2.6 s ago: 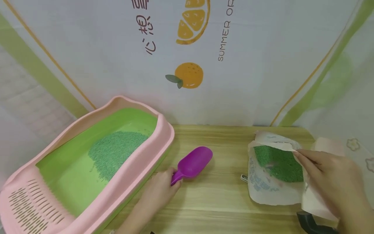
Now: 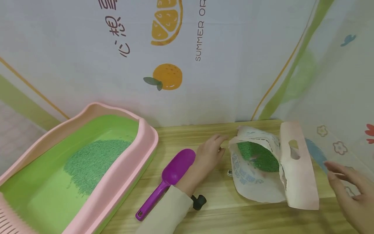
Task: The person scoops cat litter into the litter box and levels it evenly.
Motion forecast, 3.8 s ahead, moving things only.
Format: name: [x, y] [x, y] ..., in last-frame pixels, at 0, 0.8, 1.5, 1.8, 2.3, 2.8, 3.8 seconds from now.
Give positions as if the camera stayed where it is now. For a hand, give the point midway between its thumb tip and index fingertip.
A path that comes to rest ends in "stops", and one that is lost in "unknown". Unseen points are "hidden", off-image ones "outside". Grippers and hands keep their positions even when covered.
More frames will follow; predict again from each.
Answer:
pale pink cat litter bag: [269, 166] [266, 168] [263, 167] [264, 166] [274, 157] [273, 157] [268, 157]
left hand: [224, 143] [223, 147] [216, 148] [216, 145] [217, 143] [221, 143] [220, 137]

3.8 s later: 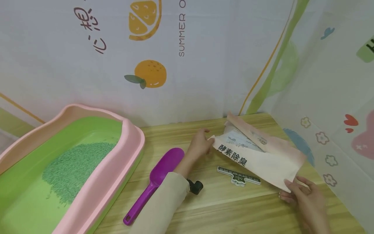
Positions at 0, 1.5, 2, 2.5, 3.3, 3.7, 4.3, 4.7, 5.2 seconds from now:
left hand: [209, 134] [224, 113] [219, 120] [230, 147] [236, 147] [237, 150] [235, 145] [233, 145] [234, 141]
right hand: [288, 178] [284, 178] [285, 178] [286, 178] [255, 184] [235, 184] [233, 179] stops

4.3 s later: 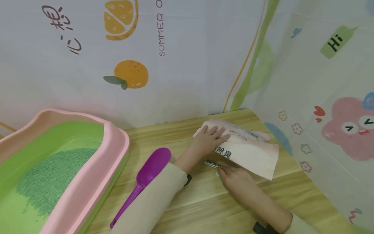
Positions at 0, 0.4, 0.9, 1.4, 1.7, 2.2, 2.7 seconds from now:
black and white bag clip: [220, 168] [221, 167] [221, 172] [237, 159] [239, 156] [240, 153] hidden
right hand: [219, 175] [220, 175] [221, 175] [235, 164] [237, 162] [237, 158] unknown

